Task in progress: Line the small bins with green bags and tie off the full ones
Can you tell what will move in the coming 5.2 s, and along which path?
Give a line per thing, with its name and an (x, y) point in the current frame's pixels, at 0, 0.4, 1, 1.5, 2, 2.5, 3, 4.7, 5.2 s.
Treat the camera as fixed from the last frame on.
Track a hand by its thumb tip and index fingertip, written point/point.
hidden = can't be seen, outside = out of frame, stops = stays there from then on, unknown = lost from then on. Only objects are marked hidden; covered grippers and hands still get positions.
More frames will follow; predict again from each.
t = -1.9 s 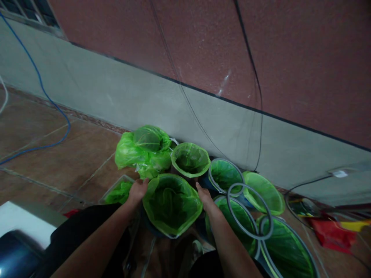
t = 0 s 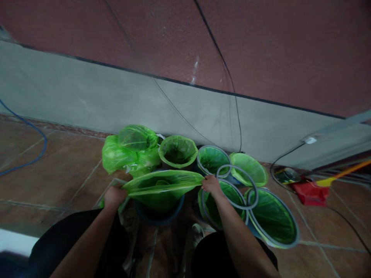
left hand: (126, 190)/(126, 190) (130, 183)/(129, 178) (162, 175)/(163, 178) (152, 157)/(152, 157) (169, 167)/(173, 168) (170, 176)/(169, 182) (173, 183)/(170, 190) (155, 176)/(157, 180) (166, 172)/(163, 178)
right hand: (201, 182)/(201, 184) (180, 188)/(176, 183) (166, 190)/(166, 191) (184, 161)/(176, 164) (166, 169)/(165, 177) (177, 167)/(178, 164) (178, 165)/(178, 163) (179, 179)/(179, 184) (169, 171)/(172, 179)

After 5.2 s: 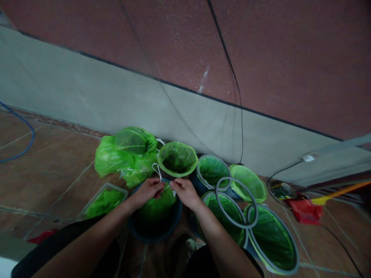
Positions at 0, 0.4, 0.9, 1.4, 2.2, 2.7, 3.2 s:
left hand: (166, 185)/(163, 191) (170, 189)/(166, 195) (164, 190)/(162, 191) (162, 188)/(168, 185) (153, 192)/(154, 194) (156, 219)/(161, 192) unknown
right hand: (170, 183)/(172, 192) (171, 179)/(167, 181) (167, 195)/(165, 197) (169, 187)/(163, 187) (176, 195)/(173, 196) (166, 207)/(161, 201) (167, 184)/(171, 168)

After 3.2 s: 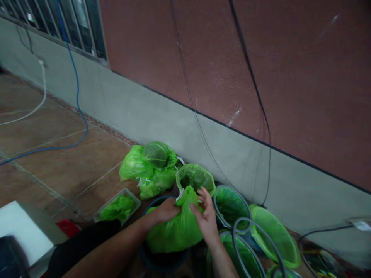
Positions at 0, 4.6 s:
empty green bin liner: (118, 208) (180, 266)
right hand: (191, 206)/(196, 191) (254, 239)/(249, 235)

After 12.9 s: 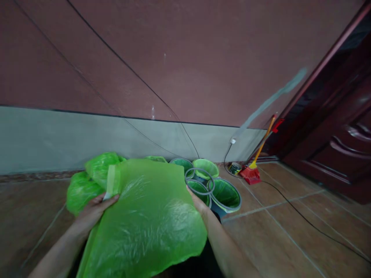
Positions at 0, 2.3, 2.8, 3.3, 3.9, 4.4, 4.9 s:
empty green bin liner: hidden (124, 207) (129, 208) (141, 212) (150, 206) (151, 209) (148, 210)

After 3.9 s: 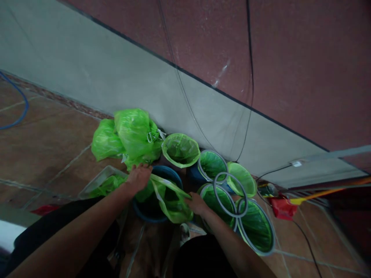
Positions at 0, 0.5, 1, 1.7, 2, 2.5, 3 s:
empty green bin liner: (168, 198) (168, 203) (164, 201) (160, 197) (161, 197) (158, 202) (159, 204)
left hand: (146, 176)/(152, 172) (160, 188)/(166, 184) (149, 216)/(140, 213) (145, 174)/(144, 173) (152, 176)/(153, 181) (150, 167)/(150, 169) (167, 180)/(167, 174)
right hand: (186, 201)/(186, 199) (167, 188)/(165, 184) (189, 175)/(187, 176) (187, 183)/(186, 180) (173, 178)/(176, 167) (178, 186)/(178, 190) (169, 178)/(167, 182)

